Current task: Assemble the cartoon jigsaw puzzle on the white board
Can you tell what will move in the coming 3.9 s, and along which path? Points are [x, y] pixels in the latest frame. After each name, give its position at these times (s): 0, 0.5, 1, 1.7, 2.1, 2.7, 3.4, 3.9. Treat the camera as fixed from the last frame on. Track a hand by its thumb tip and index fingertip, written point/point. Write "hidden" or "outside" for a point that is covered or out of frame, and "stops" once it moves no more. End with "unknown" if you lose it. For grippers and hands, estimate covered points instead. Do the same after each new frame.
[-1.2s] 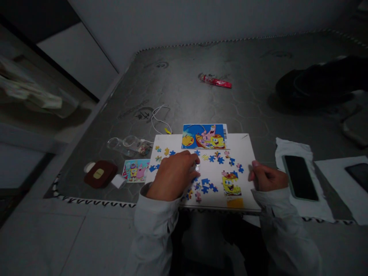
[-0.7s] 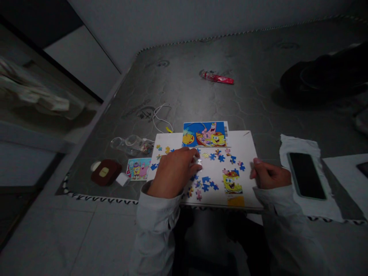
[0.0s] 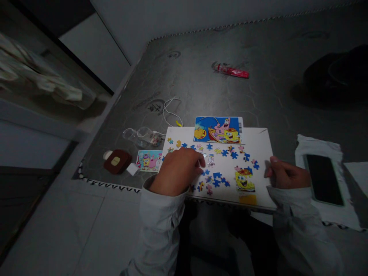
left hand: [199, 170]/[203, 167] [196, 171]/[199, 172] [197, 175]/[200, 173] [197, 183]/[202, 181] [197, 179]/[199, 181] [197, 179]/[197, 179] [200, 185]/[198, 180] [209, 190]/[216, 190]

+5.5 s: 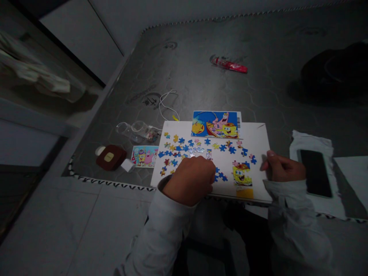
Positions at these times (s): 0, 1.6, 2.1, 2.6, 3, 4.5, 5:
left hand: [207, 181]/[208, 178] [212, 177]/[211, 180] [213, 182]/[217, 180] [212, 180]/[215, 184] [214, 179]/[216, 182] [213, 180]/[213, 179] [214, 180]/[213, 179]

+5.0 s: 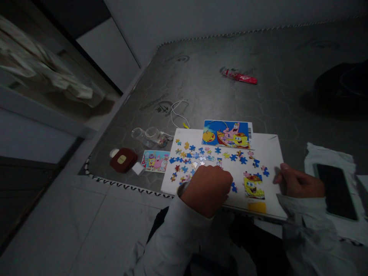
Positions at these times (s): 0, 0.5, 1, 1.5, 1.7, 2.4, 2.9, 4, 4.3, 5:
left hand: [224, 189]/[223, 189] [225, 194]/[223, 188] [222, 193]/[220, 190] [221, 190]/[226, 176] [223, 190]/[225, 175] [231, 193]/[224, 175] [232, 189]/[228, 185] [233, 189]/[234, 189] stops

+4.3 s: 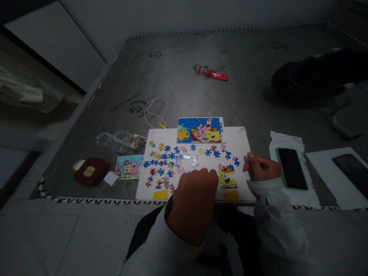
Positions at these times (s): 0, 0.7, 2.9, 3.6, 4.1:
left hand: [208, 184]/[211, 185] [208, 185]/[211, 186] [185, 163]/[186, 159] [194, 168]/[193, 157] [197, 167]/[194, 158]

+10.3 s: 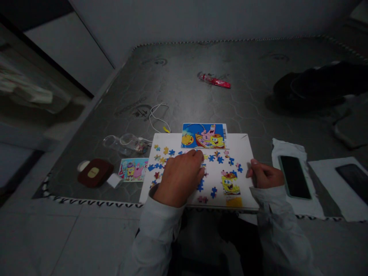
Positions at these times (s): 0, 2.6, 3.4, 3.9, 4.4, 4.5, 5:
left hand: [203, 168]/[200, 162] [209, 177]/[207, 166] [210, 179]/[206, 170] [206, 174]/[201, 167] [211, 178]/[208, 172] [210, 177]/[207, 172] [206, 176]/[203, 170]

